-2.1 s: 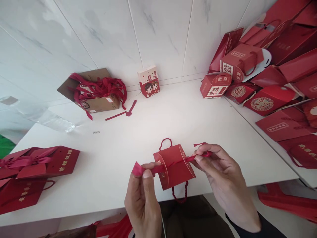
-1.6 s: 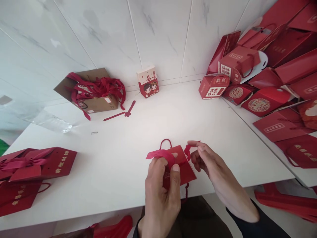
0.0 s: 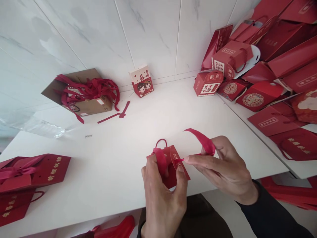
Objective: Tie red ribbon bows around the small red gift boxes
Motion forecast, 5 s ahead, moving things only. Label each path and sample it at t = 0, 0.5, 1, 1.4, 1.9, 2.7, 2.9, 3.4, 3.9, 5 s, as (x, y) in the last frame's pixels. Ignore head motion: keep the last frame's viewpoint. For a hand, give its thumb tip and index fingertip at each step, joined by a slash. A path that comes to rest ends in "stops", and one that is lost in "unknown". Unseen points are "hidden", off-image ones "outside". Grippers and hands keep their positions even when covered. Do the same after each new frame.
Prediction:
small red gift box with cord handles: (171, 167) (172, 166) (171, 167) (171, 168) (171, 169) (169, 175) (170, 172) (172, 175) (172, 176) (174, 178)
red satin ribbon: (179, 161) (176, 158) (179, 160) (178, 159) (172, 163) (165, 153) (163, 147) (161, 155) (164, 159) (166, 164)
left hand: (178, 164)/(172, 165) (175, 165)/(173, 176) (169, 166)/(173, 175) (168, 167)/(172, 166) (148, 166)/(164, 169) (157, 157)/(167, 168) (171, 161)/(172, 149) (162, 153)/(165, 175) (162, 158)/(166, 160) (163, 163)/(167, 161)
right hand: (192, 159)/(183, 158) (191, 152)/(179, 148) (193, 158)/(186, 166) (198, 151)/(194, 147) (194, 153)/(203, 179) (168, 157)/(165, 161) (168, 156)/(161, 158) (172, 154)/(166, 156) (171, 162)/(177, 171) (170, 161)/(171, 170)

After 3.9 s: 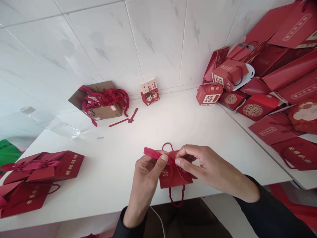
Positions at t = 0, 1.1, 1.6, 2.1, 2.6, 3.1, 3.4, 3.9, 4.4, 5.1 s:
small red gift box with cord handles: (175, 172) (177, 175) (177, 172) (177, 168) (179, 168) (181, 169) (181, 169) (181, 169) (182, 172) (180, 169)
red satin ribbon: (168, 156) (170, 161) (167, 158) (174, 157) (176, 164) (174, 163) (177, 163) (177, 156) (174, 157) (177, 166)
left hand: (167, 155)/(170, 157) (168, 161)/(171, 159) (166, 160)/(165, 157) (167, 167)/(169, 167) (136, 170)/(153, 166) (173, 168)/(177, 168) (172, 167)/(177, 172) (174, 163)/(176, 165) (175, 166)/(177, 161) (162, 159)/(161, 162)
right hand: (175, 158)/(179, 167) (173, 159)/(175, 167) (171, 153)/(171, 162) (187, 147)/(187, 153) (202, 151)/(200, 151) (185, 149)/(184, 151) (194, 150)/(191, 148) (189, 154)/(183, 150) (182, 160)/(177, 162) (188, 156)/(184, 155)

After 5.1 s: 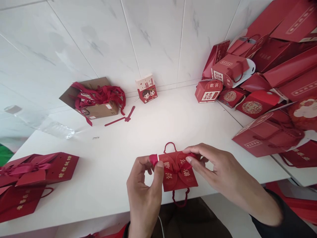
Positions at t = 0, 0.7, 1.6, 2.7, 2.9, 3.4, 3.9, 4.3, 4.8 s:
red satin ribbon: (176, 168) (171, 161) (171, 167) (178, 159) (178, 163) (175, 160) (172, 162) (173, 167) (179, 163)
left hand: (159, 161)/(158, 164) (166, 167)/(168, 157) (167, 172)/(166, 184) (174, 160)/(177, 158) (182, 166)/(185, 158) (178, 160)/(183, 164) (177, 162)/(184, 158) (179, 166)/(179, 166) (171, 166)/(180, 164)
right hand: (187, 157)/(183, 156) (183, 160)/(178, 162) (192, 156)/(186, 157) (190, 162)/(181, 163) (186, 162)/(178, 161) (185, 158)/(175, 156) (182, 168)/(177, 165) (185, 165)/(176, 153) (181, 159)/(171, 157)

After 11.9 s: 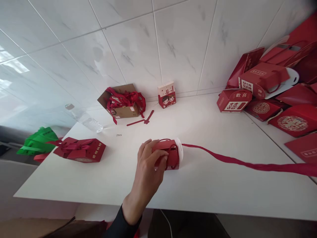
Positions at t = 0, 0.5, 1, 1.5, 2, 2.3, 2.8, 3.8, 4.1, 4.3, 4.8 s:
small red gift box with cord handles: (169, 155) (169, 154) (166, 154) (176, 168) (180, 173) (182, 176) (182, 176) (173, 177) (171, 177) (171, 178) (175, 177)
small red gift box with cord handles: (169, 155) (169, 154) (166, 154) (176, 168) (180, 173) (182, 176) (182, 176) (173, 177) (171, 177) (171, 178) (175, 177)
red satin ribbon: (195, 161) (201, 175) (202, 180) (205, 159) (206, 164) (208, 158) (205, 163) (210, 163) (210, 163) (209, 163) (170, 171)
left hand: (162, 156)/(167, 154) (162, 157)/(168, 154) (149, 158)/(147, 149) (169, 169)/(167, 154) (182, 172)/(182, 164) (184, 176)/(183, 166) (179, 172)/(184, 174) (160, 177)/(155, 168) (159, 179)/(155, 169) (154, 175)/(157, 170) (141, 170)/(144, 174)

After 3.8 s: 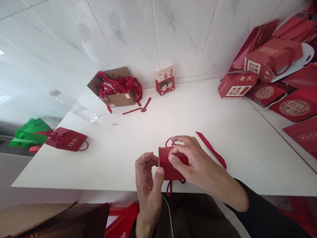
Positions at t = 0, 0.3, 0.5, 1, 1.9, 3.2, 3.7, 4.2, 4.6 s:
small red gift box with cord handles: (171, 164) (170, 164) (170, 165) (174, 164) (177, 163) (186, 167) (184, 168) (185, 165) (187, 166)
small red gift box with cord handles: (171, 164) (170, 164) (170, 165) (174, 164) (177, 163) (186, 167) (184, 168) (185, 165) (187, 166)
red satin ribbon: (211, 149) (210, 149) (209, 149) (168, 159) (177, 159) (178, 150) (178, 158) (187, 165) (183, 162)
left hand: (158, 165)/(153, 156) (157, 166)/(152, 157) (152, 162)/(155, 158) (138, 158)/(142, 162) (149, 160)/(158, 160) (178, 154)/(184, 167) (176, 152)/(184, 167) (180, 161)/(184, 160) (174, 156)/(181, 154)
right hand: (171, 156)/(169, 162) (167, 154)/(166, 162) (165, 155)/(164, 162) (174, 161)/(173, 143) (197, 162)/(196, 168) (184, 144)/(169, 136) (184, 151)/(182, 157) (192, 146)/(193, 161) (182, 151)/(182, 159)

